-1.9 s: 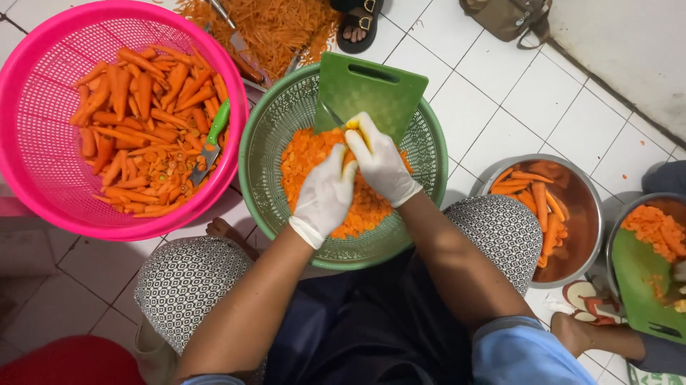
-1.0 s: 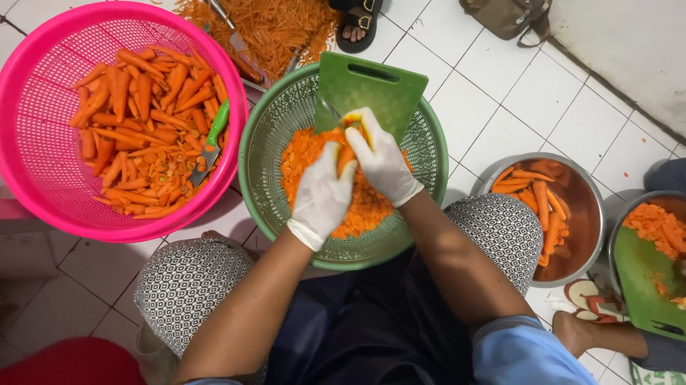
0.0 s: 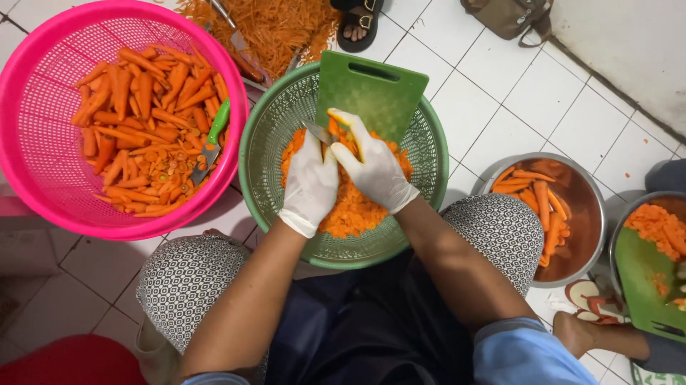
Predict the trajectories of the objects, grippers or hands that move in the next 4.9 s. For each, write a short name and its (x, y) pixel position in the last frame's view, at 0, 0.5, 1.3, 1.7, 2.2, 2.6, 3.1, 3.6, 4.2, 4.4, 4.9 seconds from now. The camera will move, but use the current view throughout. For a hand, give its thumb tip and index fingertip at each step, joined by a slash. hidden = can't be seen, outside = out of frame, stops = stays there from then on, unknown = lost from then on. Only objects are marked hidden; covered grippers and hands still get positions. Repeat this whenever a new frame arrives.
left hand: (332, 147)/(331, 144) (326, 149)/(327, 146) (320, 149)/(323, 145) (337, 162)/(337, 159) (322, 153)/(326, 143) (336, 152)/(336, 141) (335, 152)/(334, 143) (325, 154)/(330, 140) (327, 148)/(331, 138) (342, 151)/(341, 142) (338, 154)/(338, 147)
right hand: (337, 153)/(332, 115) (333, 155)/(326, 117) (327, 153)/(322, 113) (334, 141)/(336, 131) (327, 154)/(325, 116) (336, 138)/(337, 128) (326, 144)/(330, 129) (328, 150)/(326, 124) (329, 147)/(324, 122) (335, 136)/(337, 128) (332, 141)/(332, 133)

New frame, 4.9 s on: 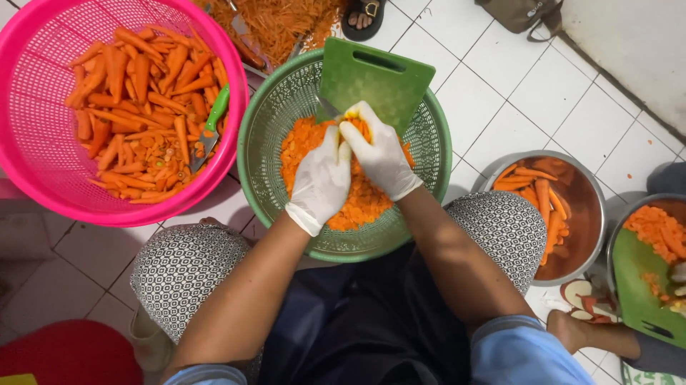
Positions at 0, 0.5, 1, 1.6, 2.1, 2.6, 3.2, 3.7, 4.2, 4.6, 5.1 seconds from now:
small yellow-handled knife: (332, 111) (352, 119) (329, 123) (325, 124) (326, 120) (337, 111) (332, 113) (324, 124) (327, 124) (323, 127) (331, 116)
peeled carrot: (344, 130) (332, 126) (338, 119) (335, 123) (339, 124) (345, 138) (342, 134) (337, 133) (326, 142) (317, 133) (332, 138)
left hand: (346, 144)/(347, 136) (334, 133)/(332, 136) (331, 138)/(336, 135) (331, 137)/(332, 130) (336, 139)/(337, 134) (352, 148)/(349, 141) (344, 145)/(345, 136) (339, 149)/(342, 137) (353, 148)/(344, 150) (334, 140)/(332, 133) (352, 151)/(345, 146)
right hand: (341, 130)/(341, 122) (362, 118)/(374, 105) (342, 144)/(338, 103) (341, 144)/(338, 109) (339, 140)/(336, 109) (345, 129)/(347, 125) (343, 132)/(342, 122) (337, 142)/(336, 122) (337, 141)/(342, 126) (337, 148)/(333, 106) (342, 136)/(345, 129)

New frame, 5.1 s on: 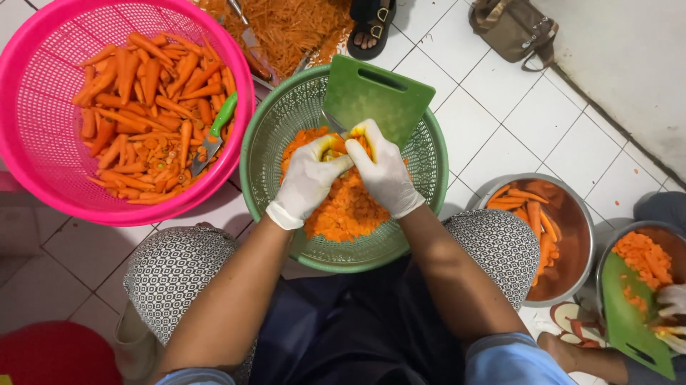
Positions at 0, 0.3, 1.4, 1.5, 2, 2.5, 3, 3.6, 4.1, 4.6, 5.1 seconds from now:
small yellow-handled knife: (337, 127) (342, 125) (325, 138) (326, 136) (323, 139) (326, 142) (328, 157) (331, 168) (342, 190) (335, 140) (303, 145)
peeled carrot: (337, 149) (337, 153) (319, 146) (320, 147) (314, 137) (323, 154) hidden hidden hidden hidden hidden
peeled carrot: (185, 142) (185, 142) (185, 142) (185, 142) (185, 142) (185, 142) (185, 142) (185, 142) (183, 135) (249, 89) (297, 158)
left hand: (355, 162)/(349, 157) (351, 167)/(347, 159) (336, 155)/(335, 144) (342, 155)/(337, 147) (337, 147)/(333, 140) (345, 161)/(340, 150) (288, 175)/(286, 166) (177, 151)/(170, 148) (184, 141)/(177, 142) (243, 92)/(255, 89) (317, 161)/(306, 165)
right hand: (346, 147)/(349, 140) (349, 145)/(350, 138) (338, 158)/(336, 127) (342, 155)/(340, 136) (337, 160)/(335, 128) (338, 159)/(344, 144) (342, 167)/(348, 163) (347, 184)/(342, 170) (354, 184)/(359, 184) (343, 154)/(343, 151) (321, 165)/(304, 124)

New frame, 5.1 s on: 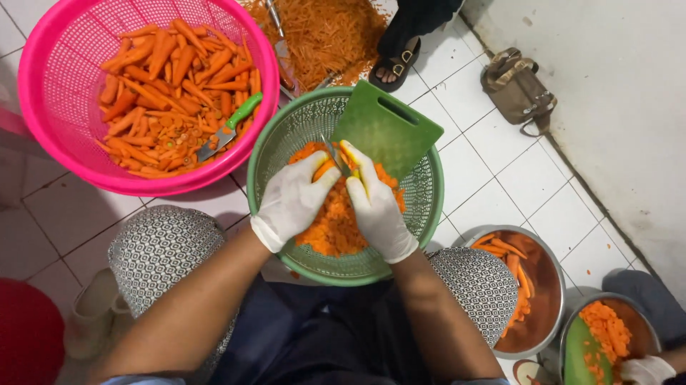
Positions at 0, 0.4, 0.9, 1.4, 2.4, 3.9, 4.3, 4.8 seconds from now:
small yellow-handled knife: (336, 156) (340, 158) (338, 163) (322, 171) (309, 174) (350, 161) (360, 156) (339, 156)
peeled carrot: (324, 168) (329, 170) (335, 186) (322, 195) hidden (343, 165) (353, 177) (338, 162)
left hand: (344, 174)/(330, 176) (344, 175)/(330, 168) (344, 190)/(331, 188) (326, 197)/(316, 198) (343, 217)/(333, 204) (353, 171)/(343, 167) (370, 187)/(358, 180) (343, 166)/(338, 167)
right hand: (349, 178)/(340, 137) (352, 178)/(339, 153) (341, 185)/(339, 183) (329, 191)/(330, 189) (311, 162)/(317, 180) (362, 178)/(352, 146) (360, 177)/(357, 168) (352, 176)/(340, 143)

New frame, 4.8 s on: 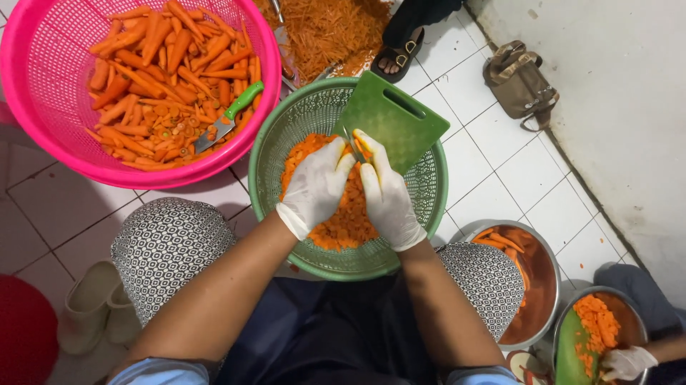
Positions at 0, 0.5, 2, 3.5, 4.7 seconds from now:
small yellow-handled knife: (354, 147) (357, 146) (352, 145) (369, 141) (354, 151)
peeled carrot: (349, 153) (354, 152) (349, 154) (367, 180) (350, 159)
left hand: (355, 157)/(349, 158) (357, 159)/(354, 157) (356, 159)/(356, 156) (371, 186)/(365, 183) (357, 161)/(358, 165)
right hand: (367, 167)/(355, 133) (371, 167)/(361, 132) (367, 169)/(357, 134) (374, 153)/(369, 156) (367, 170)/(362, 136)

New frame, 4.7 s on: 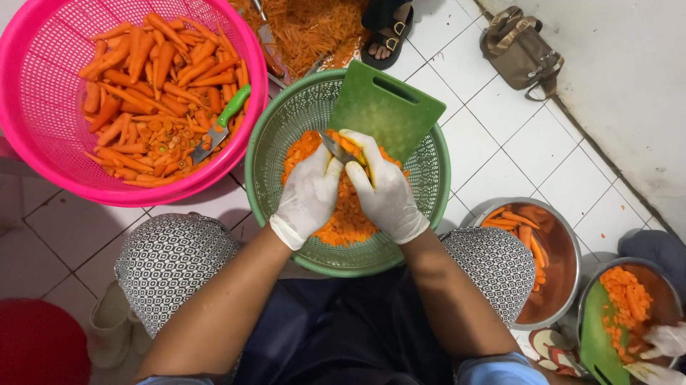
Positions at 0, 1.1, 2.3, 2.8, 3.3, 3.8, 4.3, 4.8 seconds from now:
small yellow-handled knife: (337, 149) (347, 142) (333, 149) (330, 151) (350, 136) (335, 146) (331, 147) (338, 137)
peeled carrot: (334, 156) (347, 161) (336, 159) (332, 158) (352, 170) (337, 154) (332, 153) (342, 156)
left hand: (340, 159)/(344, 161) (350, 169)/(352, 163) (339, 168)/(338, 144) (337, 162)/(341, 153) (357, 181)/(350, 172) (339, 164)/(341, 161) (334, 161)/(339, 158) (344, 164)/(349, 156)
right hand: (351, 167)/(343, 132) (357, 159)/(347, 148) (346, 169)/(344, 142) (347, 172)/(344, 126) (355, 152)/(355, 153) (346, 165)/(343, 133) (347, 168)/(344, 130) (348, 157)/(346, 144)

